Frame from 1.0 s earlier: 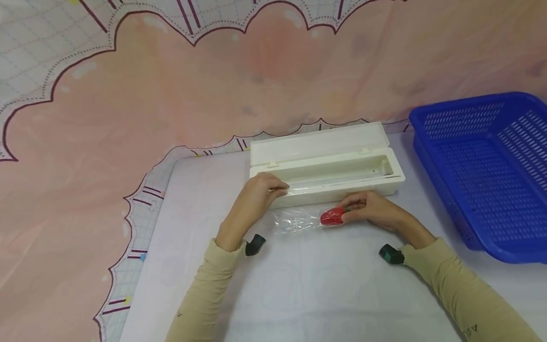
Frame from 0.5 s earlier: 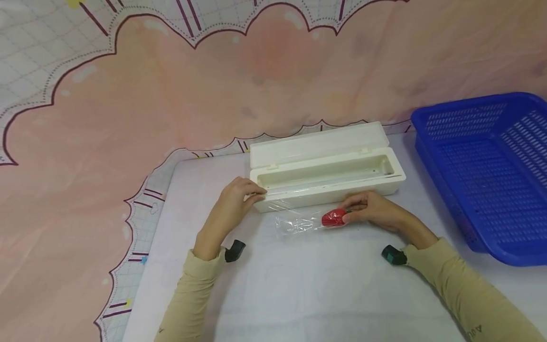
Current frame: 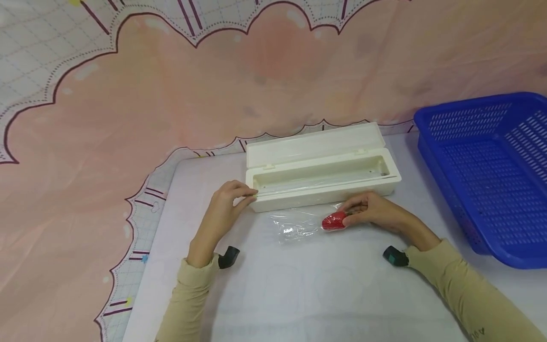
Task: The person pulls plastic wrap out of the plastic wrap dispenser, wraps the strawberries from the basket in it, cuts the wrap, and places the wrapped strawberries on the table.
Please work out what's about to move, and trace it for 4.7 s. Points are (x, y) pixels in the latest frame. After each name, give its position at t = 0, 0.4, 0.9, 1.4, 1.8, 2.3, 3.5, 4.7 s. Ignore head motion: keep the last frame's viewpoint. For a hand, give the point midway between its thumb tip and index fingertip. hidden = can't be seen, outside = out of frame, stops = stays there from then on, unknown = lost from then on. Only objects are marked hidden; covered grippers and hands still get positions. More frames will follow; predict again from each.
red strawberry: (334, 221) (332, 222) (329, 225) (325, 227) (324, 228) stops
clear plastic wrap sheet: (303, 224) (305, 224) (323, 222) (321, 224) (322, 224) (319, 223) (319, 224) (320, 232)
left hand: (251, 197) (273, 201) (310, 227) (317, 231) (318, 231) (319, 232) (315, 230) (314, 231)
right hand: (335, 218) (333, 220) (328, 224) (325, 226) (324, 227) (321, 230) stops

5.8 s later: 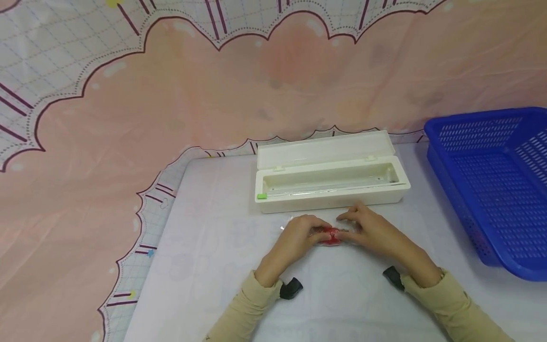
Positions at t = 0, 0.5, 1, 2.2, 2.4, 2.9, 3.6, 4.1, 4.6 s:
red strawberry: (331, 236) (333, 238) (334, 236) (338, 228) (337, 227) (335, 221) (337, 222) (334, 223) (337, 234)
clear plastic wrap sheet: (329, 235) (332, 235) (333, 234) (340, 225) (340, 221) (338, 211) (343, 204) (338, 203) (337, 218)
left hand: (327, 234) (330, 238) (327, 234) (336, 227) (332, 221) (329, 215) (332, 219) (329, 219) (331, 229)
right hand: (332, 228) (331, 234) (331, 238) (344, 209) (354, 193) (347, 201) (330, 218) (326, 217) (326, 214)

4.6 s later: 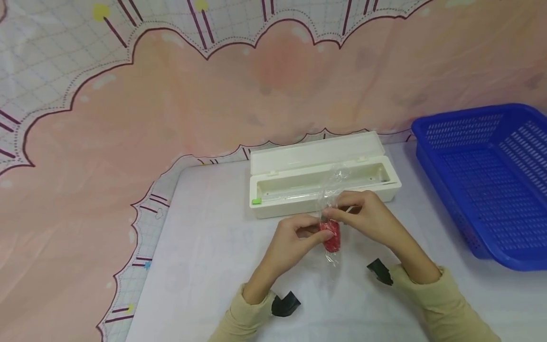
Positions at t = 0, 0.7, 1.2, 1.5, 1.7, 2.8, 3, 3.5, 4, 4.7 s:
red strawberry: (331, 235) (331, 227) (330, 222) (329, 220) (328, 220) (311, 211) (310, 212) (312, 211) (313, 211) (314, 215)
clear plastic wrap sheet: (331, 219) (332, 216) (332, 214) (331, 214) (329, 214) (313, 218) (313, 220) (313, 226) (318, 228) (321, 213)
left hand: (325, 231) (326, 230) (323, 223) (320, 223) (321, 221) (303, 210) (302, 211) (303, 204) (306, 211) (312, 214)
right hand: (319, 215) (321, 207) (322, 203) (318, 206) (319, 207) (314, 208) (310, 212) (308, 219) (312, 218) (320, 210)

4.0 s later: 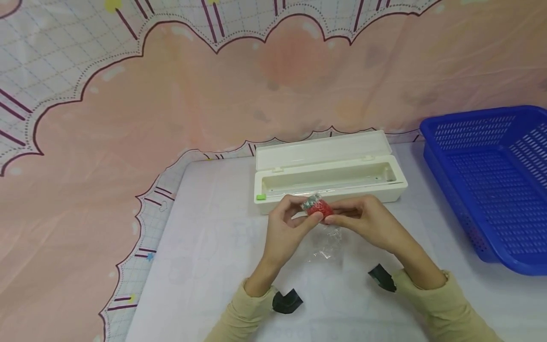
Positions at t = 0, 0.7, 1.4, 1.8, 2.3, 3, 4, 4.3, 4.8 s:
red strawberry: (319, 209) (320, 213) (323, 222) (322, 219) (318, 214) (328, 221) (337, 223) stops
clear plastic wrap sheet: (323, 226) (327, 211) (331, 214) (333, 206) (329, 199) (334, 203) (339, 214) (340, 219) (337, 218)
left hand: (311, 208) (317, 212) (324, 221) (318, 221) (313, 213) (322, 218) (331, 225) stops
right hand: (317, 216) (325, 208) (325, 206) (330, 198) (329, 199) (324, 207) (333, 206) (338, 207) (329, 205)

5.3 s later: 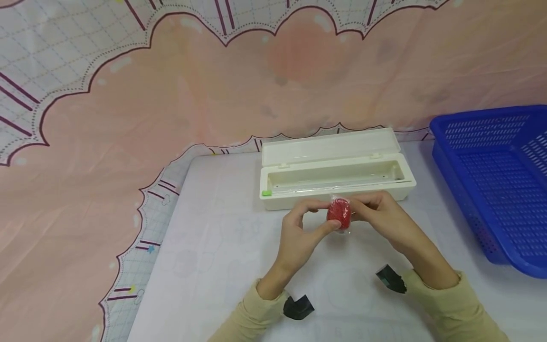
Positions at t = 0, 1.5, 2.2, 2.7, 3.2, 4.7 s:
red strawberry: (339, 214) (325, 210) (327, 215) (326, 211) (330, 208) (327, 211)
clear plastic wrap sheet: (339, 213) (325, 209) (327, 215) (326, 211) (330, 208) (327, 210)
left hand: (331, 214) (319, 205) (320, 211) stops
right hand: (334, 204) (320, 216) (323, 217) (326, 208) (330, 200) (325, 204)

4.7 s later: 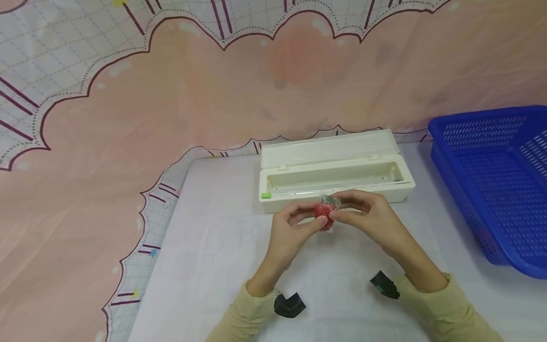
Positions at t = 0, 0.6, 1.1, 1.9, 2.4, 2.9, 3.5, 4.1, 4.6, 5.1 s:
red strawberry: (326, 213) (320, 214) (299, 216) (245, 224) (238, 226) (236, 225) (227, 229) (216, 233) stops
clear plastic wrap sheet: (326, 212) (320, 213) (299, 215) (245, 224) (238, 226) (236, 225) (227, 229) (216, 233) stops
left hand: (319, 214) (314, 212) (290, 212) (238, 219) (231, 220) (227, 216) (252, 198) (281, 188) (293, 189) (294, 193)
right hand: (324, 206) (318, 207) (321, 207) (349, 208) (360, 208) (372, 208) (378, 195) (373, 178) (367, 176) (366, 176)

